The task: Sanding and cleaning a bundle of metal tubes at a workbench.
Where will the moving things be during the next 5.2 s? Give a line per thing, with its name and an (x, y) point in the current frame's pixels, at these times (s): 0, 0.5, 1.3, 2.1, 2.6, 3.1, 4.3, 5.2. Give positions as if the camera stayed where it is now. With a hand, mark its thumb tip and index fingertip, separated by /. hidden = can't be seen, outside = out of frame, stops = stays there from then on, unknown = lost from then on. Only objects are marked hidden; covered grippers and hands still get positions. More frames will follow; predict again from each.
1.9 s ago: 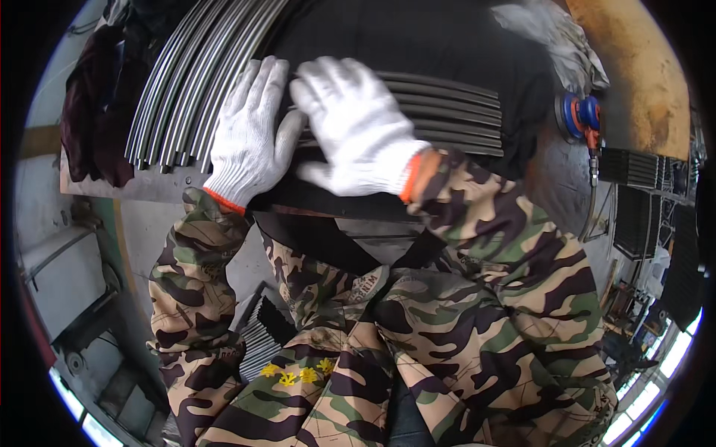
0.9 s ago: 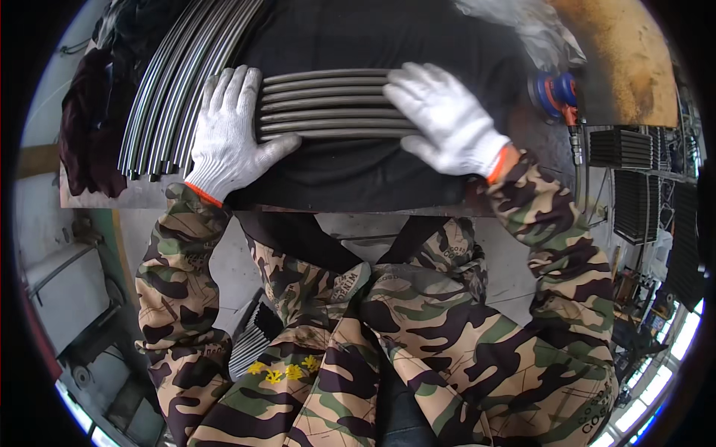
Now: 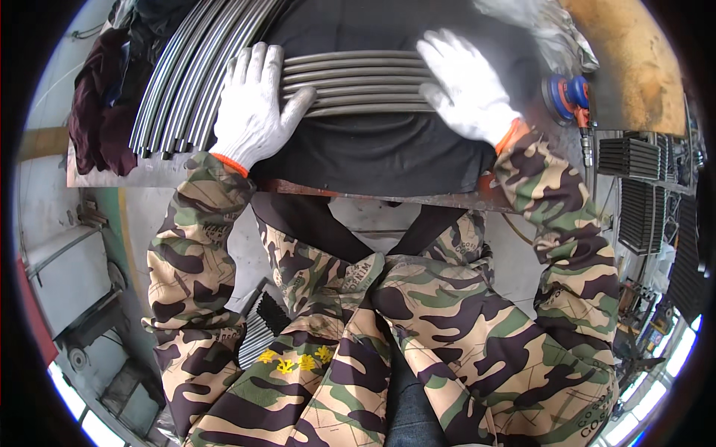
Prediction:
bundle of metal tubes: (356, 83) (359, 68) (353, 71) (367, 74) (373, 77) (377, 76) (356, 86) (366, 82)
left hand: (305, 89)/(274, 45) (306, 87)/(290, 40) (300, 75)/(289, 38) (295, 85)/(286, 44) (287, 96)/(281, 54) (279, 95)/(273, 53) (264, 86)/(261, 51) (271, 70)/(261, 35)
right hand: (427, 84)/(425, 44) (421, 49)/(428, 16) (384, 110)/(399, 42) (384, 116)/(402, 44) (431, 108)/(447, 45) (282, 117)/(285, 55) (351, 102)/(375, 36) (325, 99)/(329, 48)

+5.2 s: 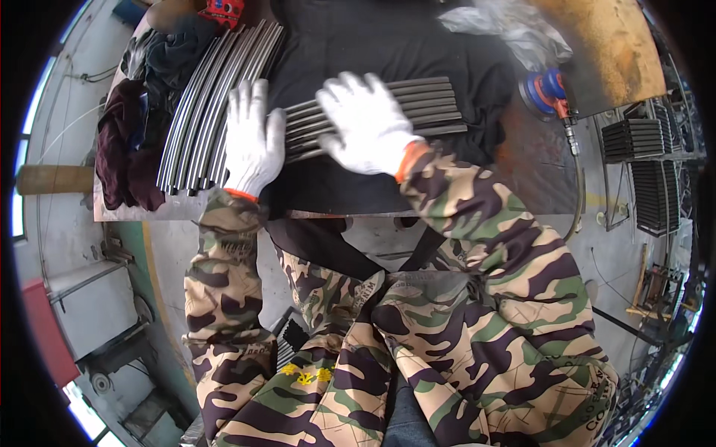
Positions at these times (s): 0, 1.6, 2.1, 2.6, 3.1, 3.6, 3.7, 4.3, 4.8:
bundle of metal tubes: (360, 116) (368, 122) (364, 116) (363, 129) (363, 131) (352, 126) (357, 128) (351, 116) (341, 120)
light grey rag: (515, 29) (515, 29) (515, 29) (501, 20) (539, 12) (367, 88) (364, 89) (409, 81) (396, 79)
left hand: (278, 113)/(265, 84) (306, 154)/(282, 104) (304, 155)/(277, 105) (297, 171)/(275, 114) (313, 165)/(280, 115) (308, 133)/(287, 98) (300, 134)/(278, 98) (313, 113)/(289, 79) (286, 123)/(274, 87)
right hand: (327, 135)/(326, 89) (436, 114)/(430, 88) (502, 138)/(502, 113) (505, 34)/(502, 13) outside (327, 143)/(306, 106) (301, 152)/(288, 122) (397, 111)/(387, 87) (379, 115)/(373, 97)

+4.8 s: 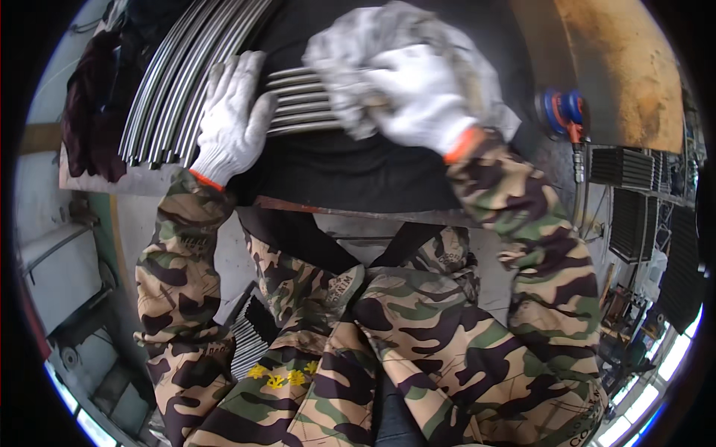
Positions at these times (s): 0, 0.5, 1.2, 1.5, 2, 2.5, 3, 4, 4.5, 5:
bundle of metal tubes: (330, 98) (346, 95) (370, 96) (362, 104) (365, 108) (363, 106) (345, 110) (378, 115) (231, 114) (176, 53)
light grey rag: (403, 61) (461, 80) (466, 56) (417, 64) (450, 56) (524, 49) stops
left hand: (268, 94)/(260, 52) (280, 85)/(266, 46) (288, 103)/(270, 57) (280, 124)/(270, 75) (272, 129)/(266, 80) (281, 143)/(260, 81) (286, 140)/(272, 96) (316, 126)/(313, 116) (181, 179)/(172, 161) (155, 96)/(137, 100)
right hand: (374, 98)/(370, 77) (464, 73)/(450, 51) (446, 76)/(438, 49) (342, 86)/(343, 58) (447, 84)/(437, 60) (461, 99)/(460, 43) (434, 129)/(429, 88) (448, 122)/(445, 103) (439, 133)/(459, 78) (435, 135)/(447, 95)

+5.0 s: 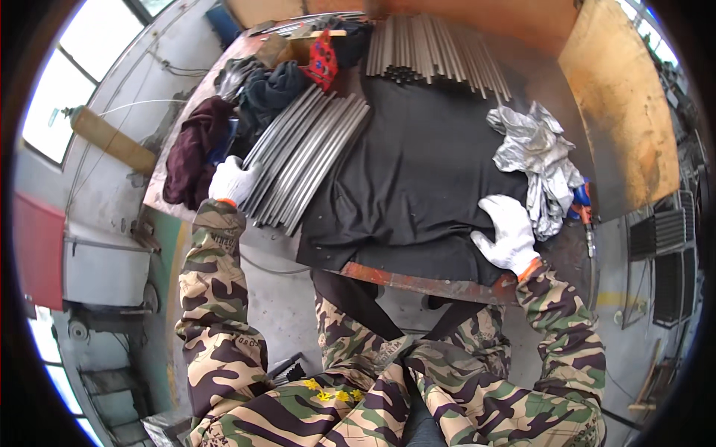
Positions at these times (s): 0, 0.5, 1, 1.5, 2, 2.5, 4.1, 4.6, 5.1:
light grey rag: (537, 160) (537, 160) (545, 151) (586, 121) stops
bundle of metal tubes: hidden hidden hidden hidden (505, 88) (503, 77) (511, 67) (519, 69) (547, 77)
left hand: (261, 168)/(242, 164) (293, 166)/(269, 136) (384, 203)/(375, 171) (384, 214)/(378, 179) (383, 224)/(381, 183) (382, 224)/(380, 183) (380, 227)/(377, 186) (382, 226)/(380, 185) (393, 220)/(389, 178)
right hand: (478, 234)/(487, 203) (481, 220)/(487, 191) (557, 127)/(551, 111) (506, 93)/(514, 77) (501, 88)/(501, 89) (501, 86)/(510, 88) (507, 82)/(514, 86) (522, 83)/(521, 88) (555, 99)/(555, 104)

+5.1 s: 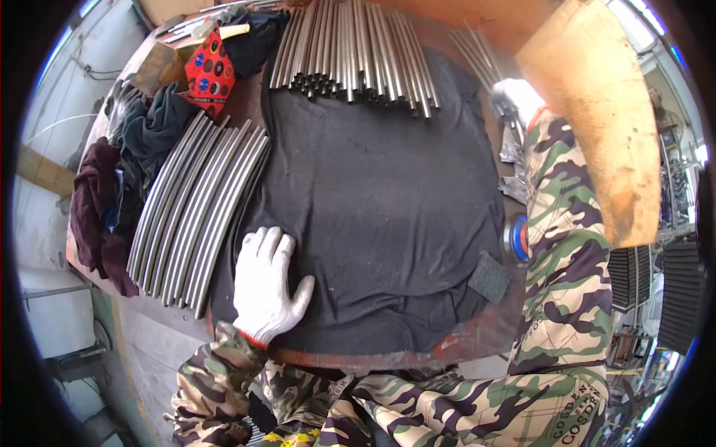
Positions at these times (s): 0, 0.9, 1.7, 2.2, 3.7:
bundle of metal tubes: (488, 73) (417, 112) (266, 241) (273, 251) (354, 126)
black table cloth: (375, 212) (375, 212) (389, 211) (383, 222) (379, 228)
left hand: (303, 280)/(289, 235) (380, 284)/(332, 205) (273, 221)/(270, 224) (278, 234)/(272, 242) (368, 239)/(361, 221)
right hand: (496, 99)/(496, 105) (412, 234)/(425, 195) (461, 327)/(467, 308) (472, 328)/(472, 308) (497, 307)/(533, 243)

